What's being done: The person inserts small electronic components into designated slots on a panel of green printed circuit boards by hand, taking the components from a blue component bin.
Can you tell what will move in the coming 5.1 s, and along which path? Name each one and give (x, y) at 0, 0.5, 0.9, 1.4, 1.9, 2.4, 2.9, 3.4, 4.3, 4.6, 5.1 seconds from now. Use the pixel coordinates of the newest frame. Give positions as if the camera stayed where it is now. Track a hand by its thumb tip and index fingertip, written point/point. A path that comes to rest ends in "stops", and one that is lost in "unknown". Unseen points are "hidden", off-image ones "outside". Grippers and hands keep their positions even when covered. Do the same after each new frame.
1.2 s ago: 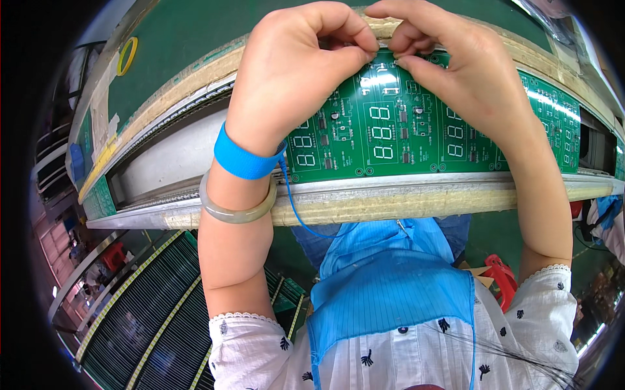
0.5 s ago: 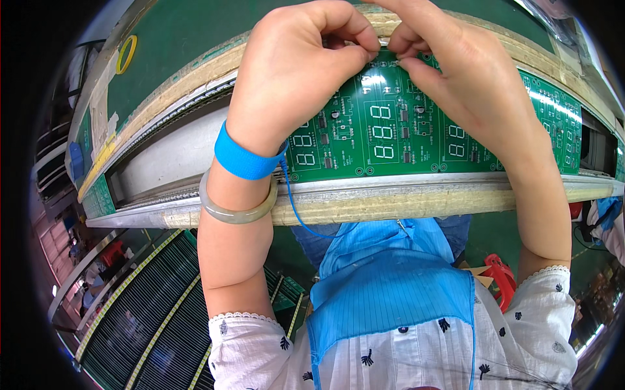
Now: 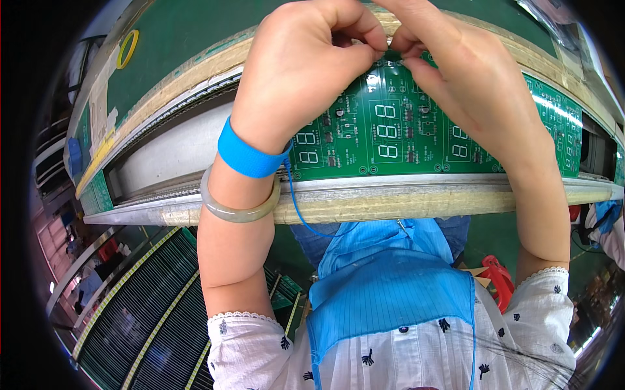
small metal electronic component: (382, 55) (379, 54) (383, 58) (379, 65) (379, 65) (381, 67) hidden hidden hidden hidden hidden
small metal electronic component: (400, 60) (398, 60) (399, 62) (402, 41) (402, 43) (403, 44) (405, 40) hidden hidden hidden hidden
left hand: (372, 49)/(380, 45) (369, 47)/(374, 45) (369, 54)/(373, 51) (371, 58)/(373, 52) (367, 60)/(370, 54) (369, 61)/(378, 54) (377, 56)/(382, 47) outside outside outside outside
right hand: (423, 44)/outside (421, 44)/outside (411, 54)/outside (421, 39)/outside (420, 40)/outside (419, 41)/outside (424, 33)/outside outside outside outside outside

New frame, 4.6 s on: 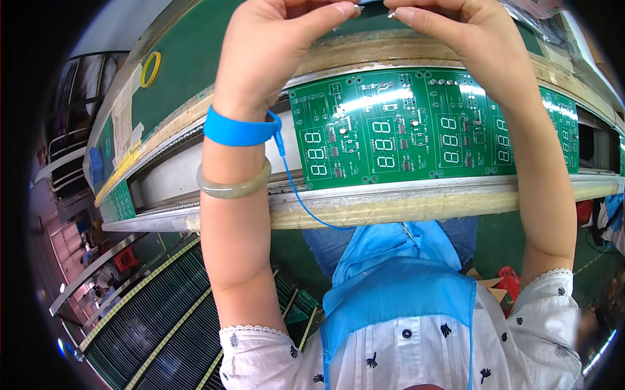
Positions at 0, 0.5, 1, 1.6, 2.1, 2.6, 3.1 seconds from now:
small metal electronic component: (358, 8) (318, 18) (342, 34) (353, 42) (353, 69) (356, 82) (355, 79)
small metal electronic component: (391, 14) (393, 25) (382, 35) (383, 43) (375, 85) stops
left hand: (346, 7)/outside (300, 18)/(298, 8) (327, 27)/(330, 16) (340, 47)/(333, 24) (348, 66)/(349, 51) (346, 78)/(349, 73) (342, 75)/(347, 71)
right hand: (399, 12)/(389, 5) (398, 25)/(390, 17) (394, 33)/(385, 19) (392, 42)/(380, 22) (393, 78)/(359, 45) (392, 80)/(354, 46) (390, 79)/(360, 43)

